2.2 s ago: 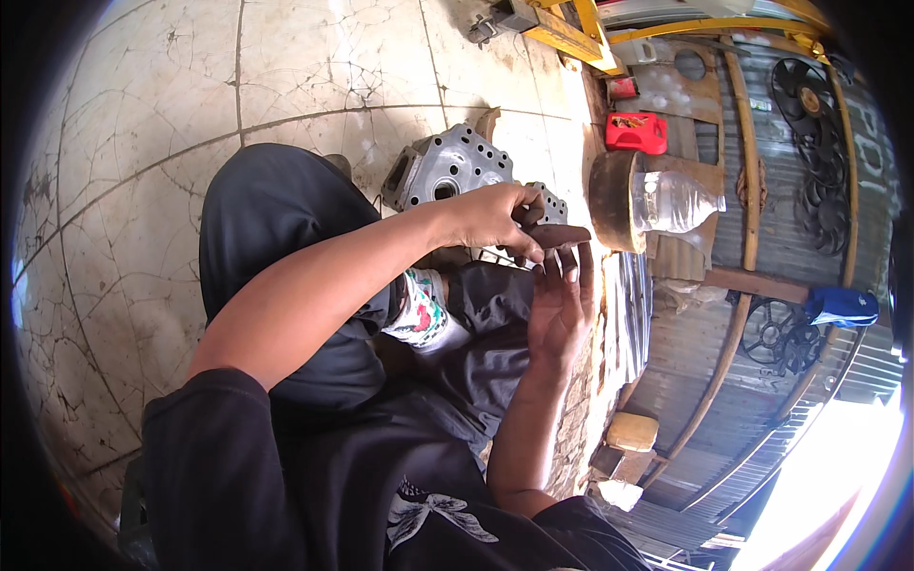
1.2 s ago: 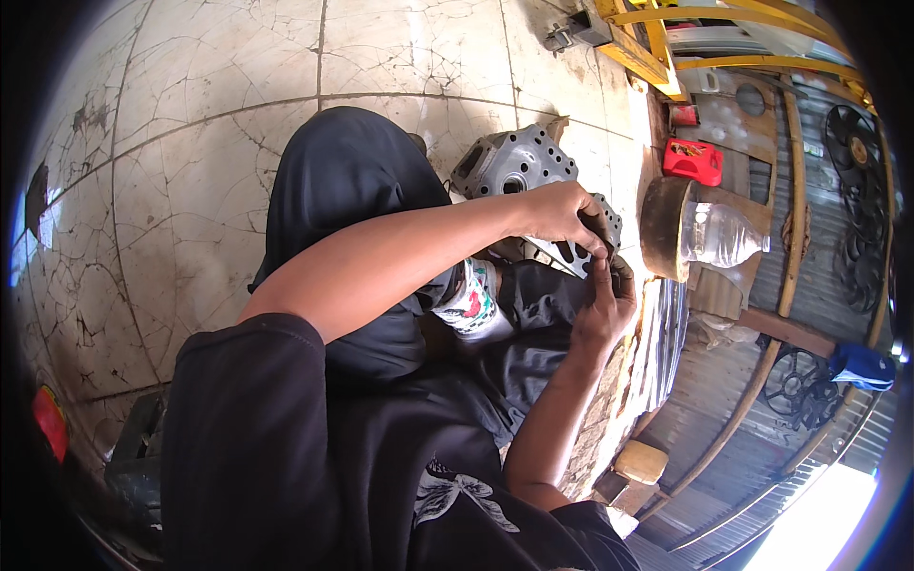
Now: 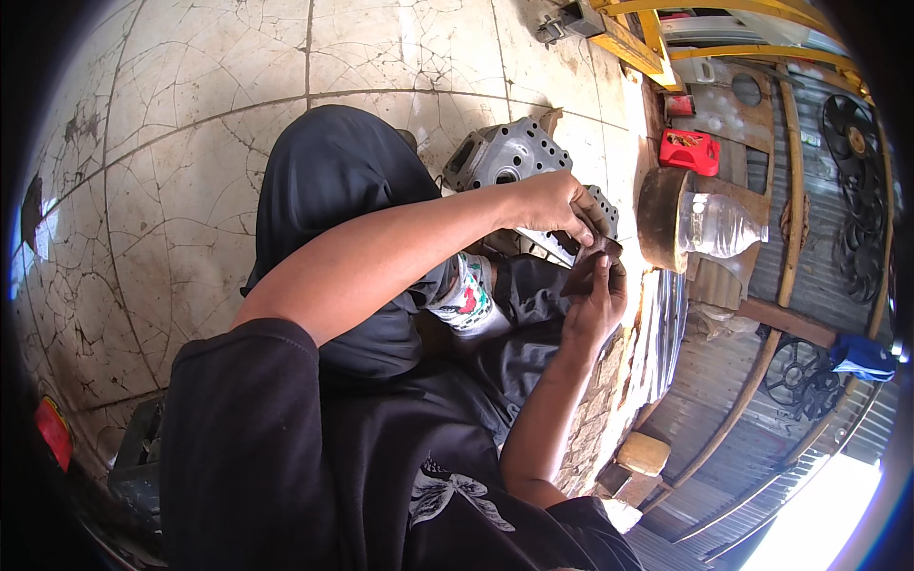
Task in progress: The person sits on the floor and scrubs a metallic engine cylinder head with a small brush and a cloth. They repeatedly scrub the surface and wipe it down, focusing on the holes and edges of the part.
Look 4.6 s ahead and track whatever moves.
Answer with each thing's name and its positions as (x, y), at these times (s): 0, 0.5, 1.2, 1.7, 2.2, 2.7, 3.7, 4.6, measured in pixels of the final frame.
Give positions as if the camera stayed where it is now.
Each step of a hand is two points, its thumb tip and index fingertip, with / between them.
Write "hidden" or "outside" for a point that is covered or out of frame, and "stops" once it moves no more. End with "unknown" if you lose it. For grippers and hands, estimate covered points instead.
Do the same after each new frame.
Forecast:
dark brown abrasive cloth: (588, 268) (582, 264) (574, 234) (571, 230) (567, 238) (571, 240) (573, 250) (565, 239)
left hand: (588, 245)/(603, 233) (577, 248)/(590, 233) (571, 191)/(568, 183) (562, 180)/(555, 173) (559, 194)/(550, 184) (553, 208)/(546, 192) stops
right hand: (605, 256)/(599, 248) (594, 254)/(598, 245) (578, 236)/(579, 227) (578, 245)/(561, 228) (581, 241)/(563, 231) (578, 252)/(562, 233) (565, 224)/(566, 235) (561, 241)/(563, 239)

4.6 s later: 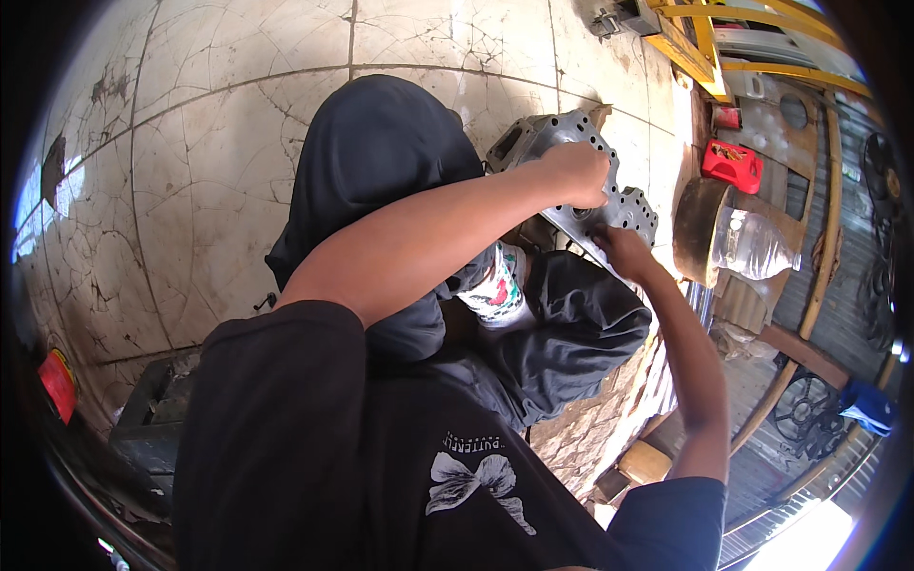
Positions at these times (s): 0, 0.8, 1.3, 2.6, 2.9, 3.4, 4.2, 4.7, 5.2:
dark brown abrasive cloth: (600, 237) (599, 247) (596, 229) (600, 238) (589, 229) (599, 230) (603, 232) (602, 223) (613, 202)
left hand: (599, 202)/(587, 188) (588, 202)/(576, 185) (571, 204)/(565, 185) (601, 200)/(595, 186) (612, 208)/(609, 195) (604, 215)/(615, 196) (617, 210)/(621, 194) (616, 210)/(622, 197) (608, 109)/(603, 105)
right hand: (596, 238)/(598, 236) (597, 229)/(590, 237) (595, 235)/(590, 241) (607, 245)/(593, 233) (602, 226)/(592, 210) (607, 224)/(606, 215) (632, 230)/(621, 220) (639, 214)/(632, 205) (628, 196)/(631, 184)

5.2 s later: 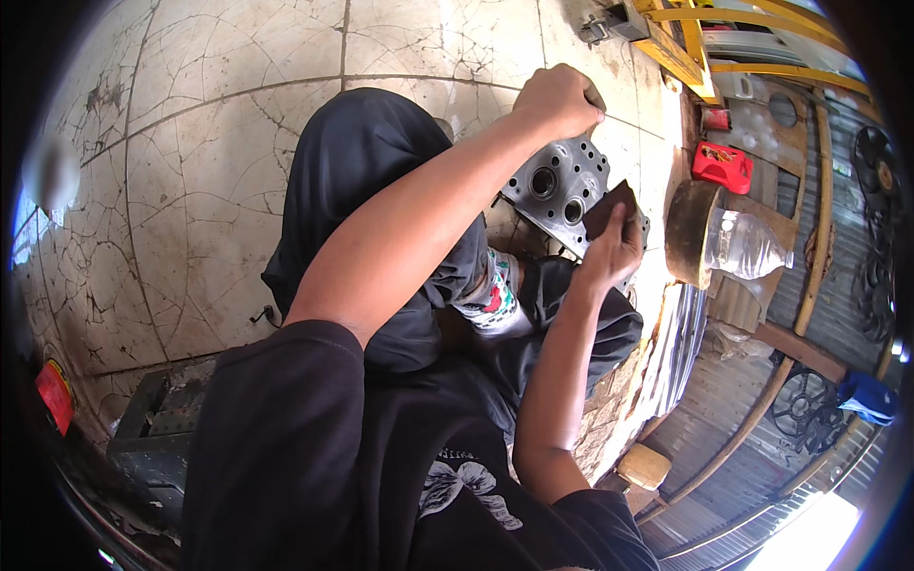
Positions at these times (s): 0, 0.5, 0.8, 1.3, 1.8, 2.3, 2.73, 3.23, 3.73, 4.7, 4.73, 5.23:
dark brown abrasive cloth: (607, 210) (530, 189) (518, 191) (533, 173) (515, 191) (541, 179) (576, 166) (548, 159) (554, 153) (524, 165) (523, 165) (511, 178)
left hand: (601, 118)/(596, 113) (574, 111)/(551, 110) (574, 102)/(547, 102) (593, 117)/(569, 109) (589, 119)/(560, 111) (554, 115)/(547, 113) (546, 108)/(539, 104) (551, 100)/(540, 98) (544, 119)/(537, 114) (526, 111)/(517, 107) (526, 108)/(516, 104) (527, 82)/(516, 83)
right hand: (622, 204)/(624, 192) (489, 199)/(540, 155) (479, 210)/(520, 156) (504, 170)/(553, 134) (479, 201)/(529, 149) (523, 183)/(563, 150) (547, 154)/(590, 139) (543, 159)/(577, 134) (543, 156)/(581, 137) (495, 178)/(543, 143) (491, 180)/(541, 144) (477, 191)/(526, 147)

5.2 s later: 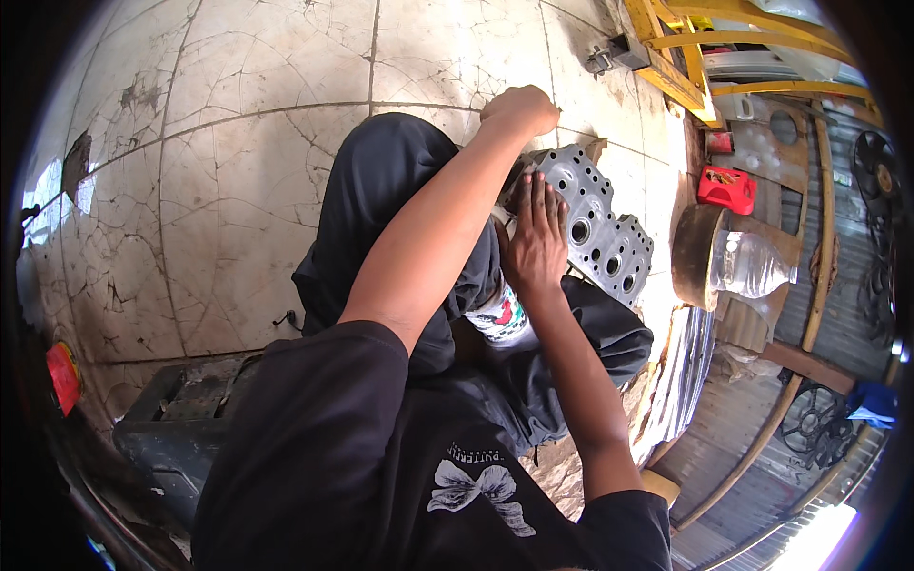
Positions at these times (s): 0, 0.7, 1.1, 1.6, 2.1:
left hand: (537, 111)/(528, 112) (549, 125)/(540, 124) (549, 133)/(540, 131) (543, 127)/(535, 124) (542, 126)/(534, 121)
right hand: (492, 212)/(536, 171) (500, 204)/(539, 163) (503, 200)/(537, 160) (490, 230)/(519, 183) (510, 202)/(552, 162)

